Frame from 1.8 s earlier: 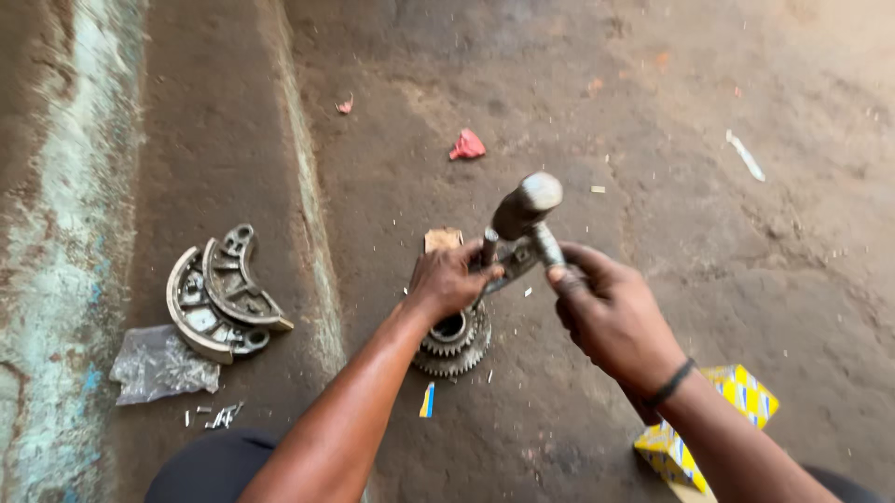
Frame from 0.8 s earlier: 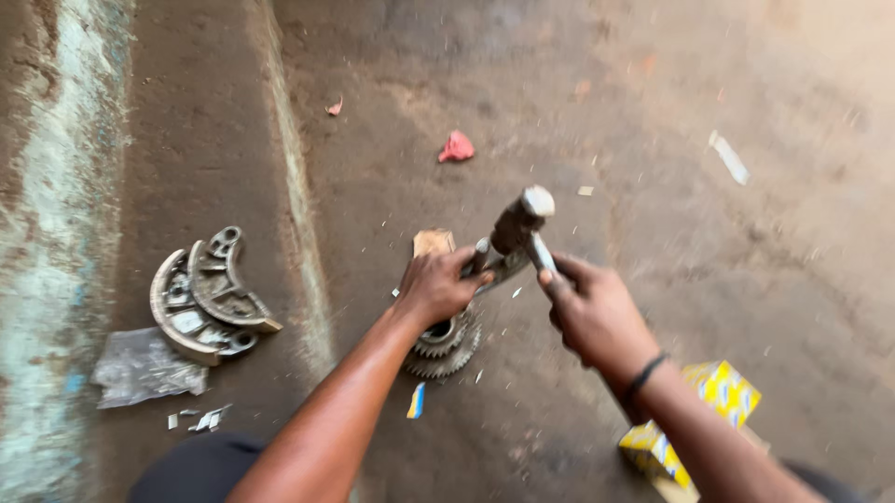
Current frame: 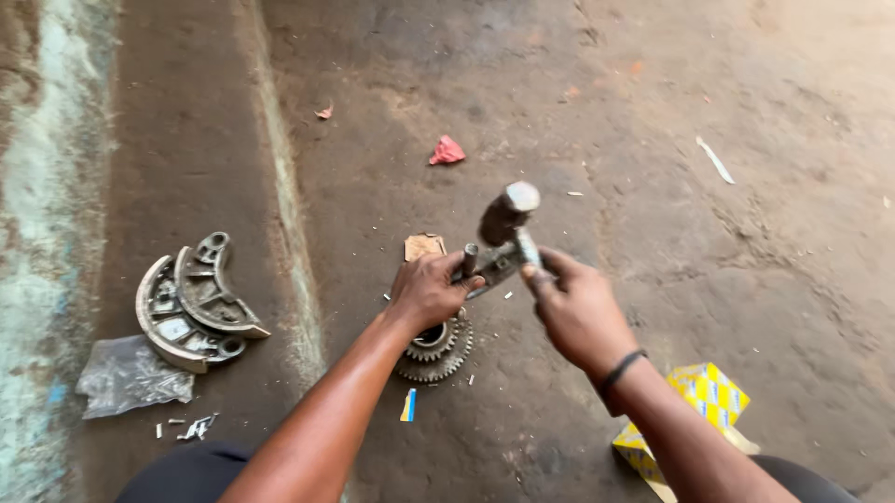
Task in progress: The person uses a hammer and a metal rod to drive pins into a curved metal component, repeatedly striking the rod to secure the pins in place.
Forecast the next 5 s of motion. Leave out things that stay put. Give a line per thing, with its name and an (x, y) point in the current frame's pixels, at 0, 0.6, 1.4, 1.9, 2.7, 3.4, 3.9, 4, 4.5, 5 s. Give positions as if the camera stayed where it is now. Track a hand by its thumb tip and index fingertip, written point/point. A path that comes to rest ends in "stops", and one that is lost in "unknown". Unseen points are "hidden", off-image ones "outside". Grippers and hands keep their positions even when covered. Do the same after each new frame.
metal-handled hammer: (524, 245) (653, 143) (557, 352) (549, 355) stops
metal rod punch: (468, 261) (469, 264) (443, 258) (382, 262) (363, 287) (378, 284) (388, 278) (394, 276) (388, 276) (435, 269)
curved metal brake shoe: (491, 271) (491, 268) (471, 270) (448, 269) (427, 269) (439, 265) (453, 261) (458, 259) (452, 253) (479, 252)
left hand: (482, 285)/(470, 271) (482, 285)/(467, 275) (463, 268)/(447, 260) (395, 253)/(393, 275) (359, 273)/(373, 292) (378, 265)/(386, 279) (399, 263)/(400, 271) (408, 263)/(405, 267) (402, 262)/(401, 262) (457, 263)/(447, 250)
right hand: (523, 269)/(528, 252) (645, 214)/(646, 153) (545, 366)/(560, 365) (499, 278)/(507, 272) (501, 278)/(510, 278) (450, 280)/(449, 275) (469, 292)/(471, 288) (481, 294)/(483, 292) (458, 310)/(466, 290) (467, 289)/(471, 288)

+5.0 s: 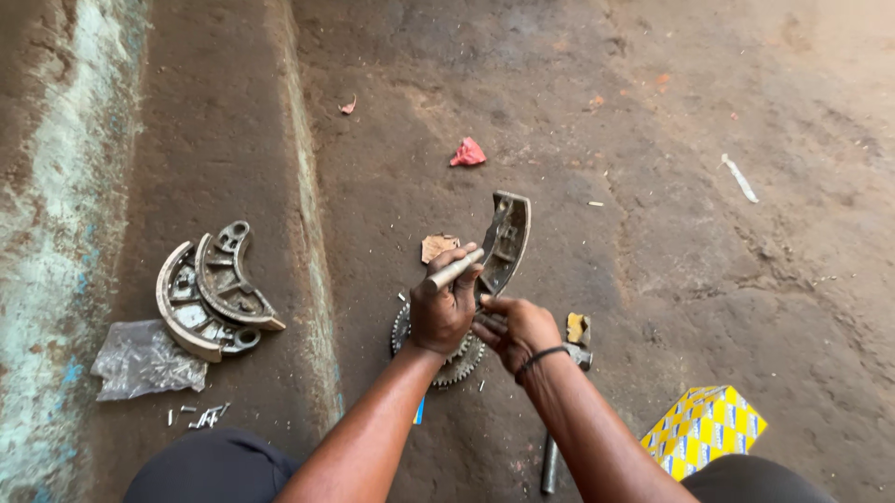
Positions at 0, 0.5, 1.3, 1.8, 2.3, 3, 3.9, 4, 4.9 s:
metal rod punch: (454, 270) (450, 252) (458, 251) (459, 257) (455, 250) (478, 266) (490, 263) (493, 263) (480, 261)
curved metal brake shoe: (499, 256) (507, 260) (509, 266) (510, 268) (504, 260) (501, 257) (521, 265) (521, 264) (508, 249)
left hand: (477, 266)/(468, 252) (476, 257)/(464, 247) (477, 256)/(473, 251) (477, 263)/(472, 256) (477, 264)/(467, 252) (489, 283)/(480, 272) (504, 282)/(499, 274) (507, 280)/(499, 273) (495, 276)/(487, 264)
right hand: (484, 292)/(488, 291) (488, 286)/(493, 270) (489, 291)/(491, 282) (486, 293)/(487, 282) (482, 285)/(487, 272) (475, 284)/(482, 272) (499, 271)/(491, 274) (503, 271)/(494, 275) (508, 246)/(516, 233)

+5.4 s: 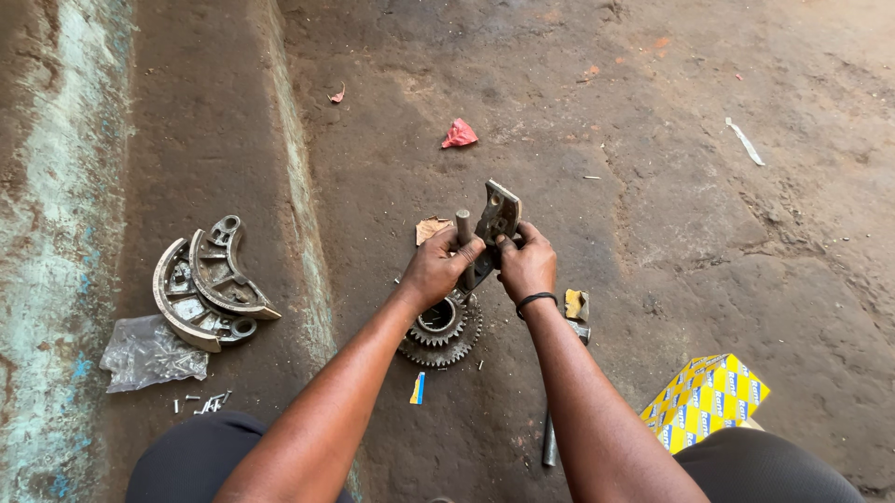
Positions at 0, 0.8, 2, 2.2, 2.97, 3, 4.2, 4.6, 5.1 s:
metal-handled hammer: (551, 419) (551, 419) (553, 179) (519, 229) (534, 229) (534, 229) (509, 232) (571, 178) (617, 99)
metal rod punch: (464, 245) (479, 249) (485, 248) (485, 252) (480, 244) stops
curved metal brake shoe: (492, 231) (502, 234) (506, 236) (507, 246) (505, 249) (505, 249) (497, 258) (506, 239) (507, 239)
left hand: (482, 241)/(480, 247) (495, 273)/(490, 245) (496, 275)/(492, 253) (497, 271)/(491, 254) (499, 260)/(490, 247) stops
right hand: (496, 225)/(506, 211) (501, 227)/(504, 221) (545, 209)/(548, 185) (516, 255)/(528, 235) (530, 250)/(538, 238) (529, 251)/(538, 237) (511, 255)/(522, 226) (551, 204)/(560, 145) (592, 162)/(620, 80)

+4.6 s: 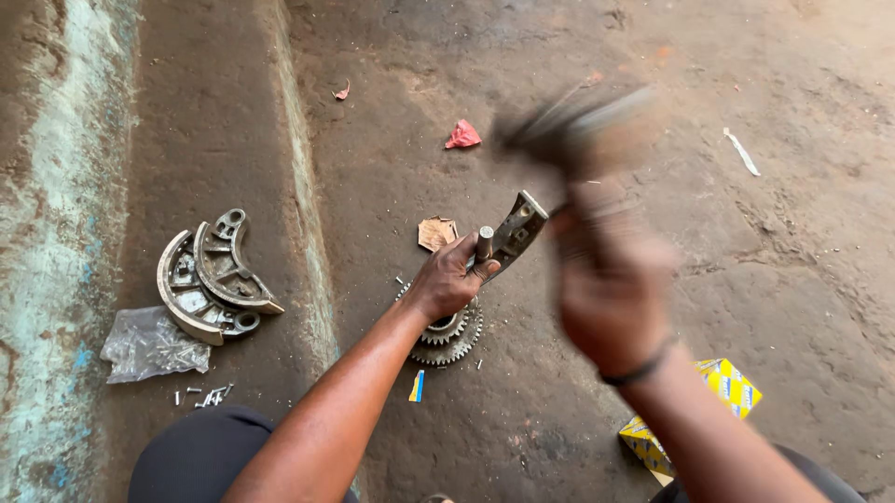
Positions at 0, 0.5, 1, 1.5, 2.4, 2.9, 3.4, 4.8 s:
metal-handled hammer: (585, 182) (636, 107) (566, 152) (533, 216) (561, 306) (555, 351) stops
metal rod punch: (482, 246) (483, 246) (483, 245) (482, 245) (425, 229) (399, 277) (430, 265) (468, 264)
curved metal brake shoe: (509, 240) (509, 240) (510, 239) (505, 248) (465, 245) (448, 273) (474, 274) (486, 303)
left hand: (497, 263)/(491, 247) (498, 265)/(488, 251) (497, 266)/(489, 250) (497, 264)/(489, 246) (452, 248)/(448, 233) (434, 265)/(406, 278) (463, 267)/(452, 264) (468, 292)/(470, 278)
right hand: (561, 207)/(572, 149) (604, 167)/(635, 88) (557, 193)/(569, 129) (535, 239)/(542, 189) (563, 318)/(574, 307) (478, 353)/(483, 347) (479, 355)/(486, 348) (527, 302)/(522, 292)

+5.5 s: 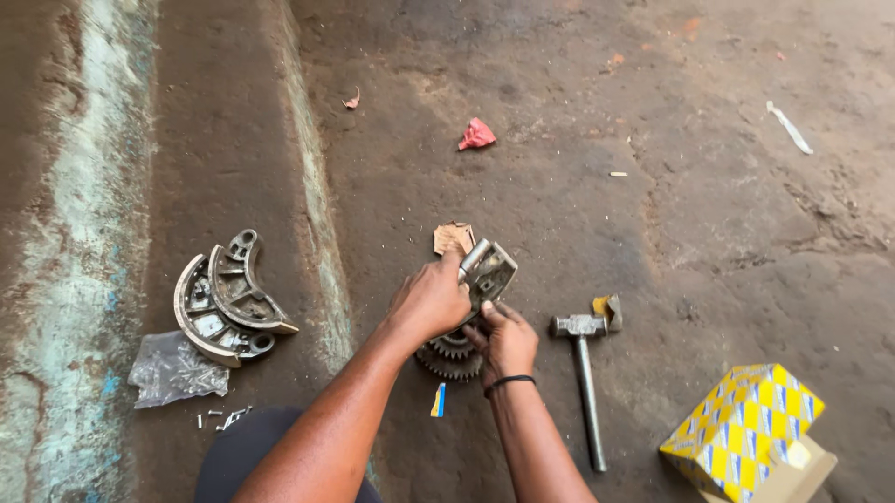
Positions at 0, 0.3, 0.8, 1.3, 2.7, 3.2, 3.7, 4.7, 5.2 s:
metal rod punch: (471, 260) (461, 248) (451, 239) (451, 239) (445, 238) (456, 239) (461, 233) (465, 274) (483, 261)
curved metal brake shoe: (484, 284) (484, 287) (493, 284) (499, 282) (493, 278) (496, 276) (498, 277) (500, 279) (507, 281)
left hand: (463, 285)/(452, 263) (471, 262)/(455, 265) (465, 235)/(469, 240) (470, 240)/(468, 241) (466, 237)/(464, 241) (477, 237)/(474, 244) (483, 240)/(481, 242) (494, 284)/(478, 269) (505, 272)/(483, 263)
right hand: (487, 300)/(485, 294) (491, 297)/(489, 292) (500, 294)/(498, 289) (501, 295)/(497, 291) (586, 502)/(590, 491) outside (568, 339)/(584, 341) (525, 277)/(535, 257) (524, 280)/(534, 259)

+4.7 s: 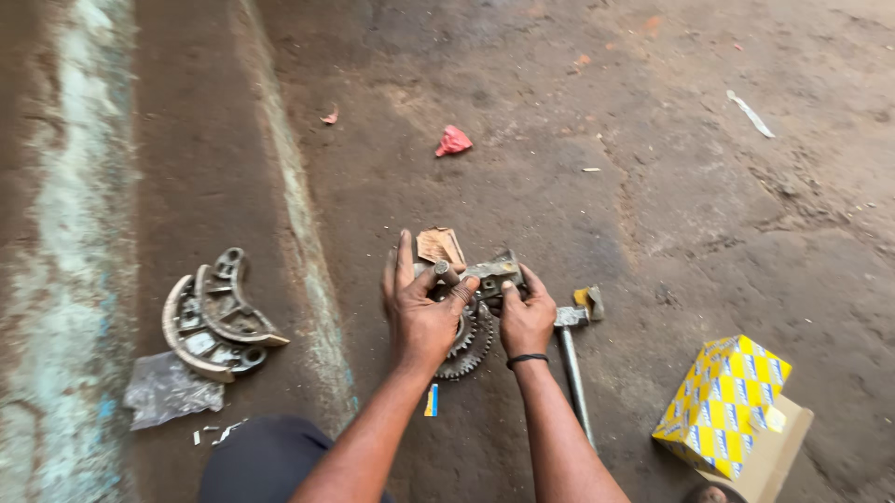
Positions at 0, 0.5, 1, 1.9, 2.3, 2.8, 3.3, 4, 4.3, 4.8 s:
metal-handled hammer: (568, 349) (568, 349) (568, 349) (571, 319) (543, 222) (554, 190) (494, 249) (519, 204) (685, 143) (530, 235)
metal rod punch: (446, 275) (462, 261) (479, 263) (477, 263) (485, 262) (489, 264) (483, 261) (481, 263) (479, 263) (476, 272)
left hand: (474, 283)/(458, 270) (484, 270)/(463, 263) (499, 274)/(480, 259) (497, 279)/(476, 252) (505, 279)/(485, 252) (505, 273)/(489, 252) (505, 273)/(487, 260) (500, 273)/(483, 253) (499, 276)/(478, 260) (494, 284)/(472, 267)
right hand: (507, 275)/(514, 255) (505, 278)/(514, 257) (507, 287)/(517, 267) (565, 342)/(581, 337) (561, 299)/(577, 241) (584, 294)/(609, 215) (527, 307)/(530, 248) (549, 269)/(552, 189) (677, 283)/(744, 174) (550, 297)/(564, 241)

